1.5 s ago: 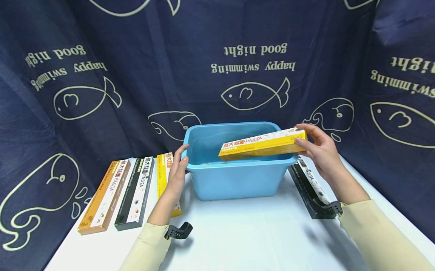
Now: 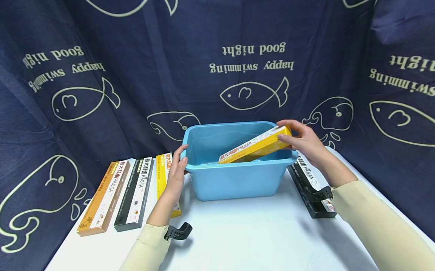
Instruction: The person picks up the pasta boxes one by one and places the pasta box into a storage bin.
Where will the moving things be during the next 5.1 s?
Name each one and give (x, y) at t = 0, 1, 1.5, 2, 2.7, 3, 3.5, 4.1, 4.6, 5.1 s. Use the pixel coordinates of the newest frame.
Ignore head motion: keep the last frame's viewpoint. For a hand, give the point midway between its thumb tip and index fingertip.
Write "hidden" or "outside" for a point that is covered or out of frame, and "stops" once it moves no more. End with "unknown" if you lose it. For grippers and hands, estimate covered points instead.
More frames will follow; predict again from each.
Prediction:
yellow and white pasta box: (256, 147) (249, 148) (248, 146) (244, 146) (238, 148) (237, 148) (233, 160) stops
right hand: (279, 130) (268, 132) (270, 129) (270, 130) (267, 133) (266, 135) (267, 134) (270, 129) (273, 128) (275, 131)

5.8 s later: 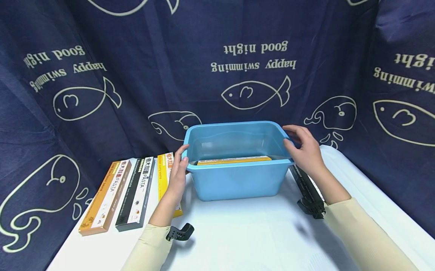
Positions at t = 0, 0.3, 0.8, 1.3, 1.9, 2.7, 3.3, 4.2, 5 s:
right hand: (286, 134) (290, 137) (294, 143) (301, 147) (314, 158) (317, 178) (319, 188) (317, 196) (318, 198)

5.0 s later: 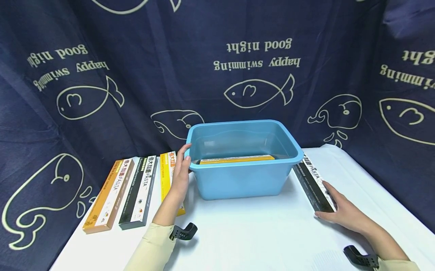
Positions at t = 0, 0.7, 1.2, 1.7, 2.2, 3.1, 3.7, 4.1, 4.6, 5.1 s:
black and white pasta box: (314, 184) (318, 181) (322, 179) (326, 176) (329, 174) (331, 173) (332, 169) (333, 168) (336, 168) (338, 165)
right hand: (322, 198) (331, 192) (336, 190) (341, 185) (344, 187) (347, 186) (354, 180) (357, 176) (366, 173) (371, 169)

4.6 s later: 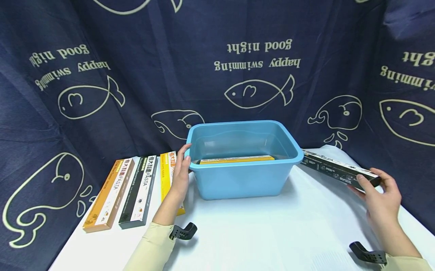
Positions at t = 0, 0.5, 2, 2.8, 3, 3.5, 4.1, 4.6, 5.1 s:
black and white pasta box: (336, 169) (338, 166) (338, 142) (319, 136) (312, 136) (291, 137) (273, 145) (260, 148) (253, 151)
right hand: (366, 174) (371, 170) (389, 150) (372, 142) (365, 140) (340, 136) (316, 135) (299, 134) (286, 134)

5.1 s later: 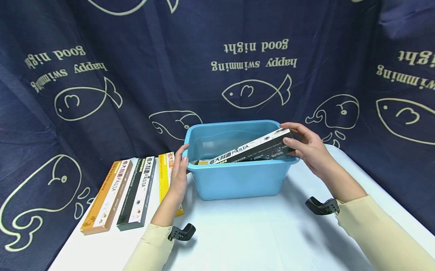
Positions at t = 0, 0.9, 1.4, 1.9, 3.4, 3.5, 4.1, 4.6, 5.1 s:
black and white pasta box: (250, 151) (246, 153) (242, 155) (244, 156) hidden hidden hidden hidden hidden
right hand: (283, 134) (272, 135) (271, 142) (274, 145) (283, 143) (286, 143) unknown

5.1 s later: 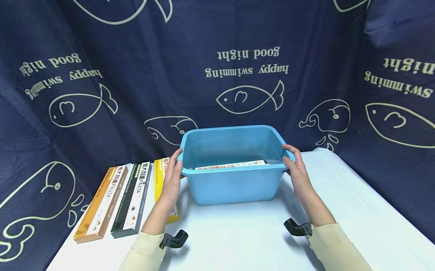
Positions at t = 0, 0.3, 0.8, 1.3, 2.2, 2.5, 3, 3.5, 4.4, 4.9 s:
yellow and white pasta box: (160, 184) (160, 184) (160, 184) (160, 184) (169, 188) (170, 187) (170, 186) (169, 187) (168, 182) (164, 180)
left hand: (180, 155) (173, 158) (168, 173) (165, 191) (164, 202) (166, 205) (166, 207) (165, 207) (159, 199) (150, 194)

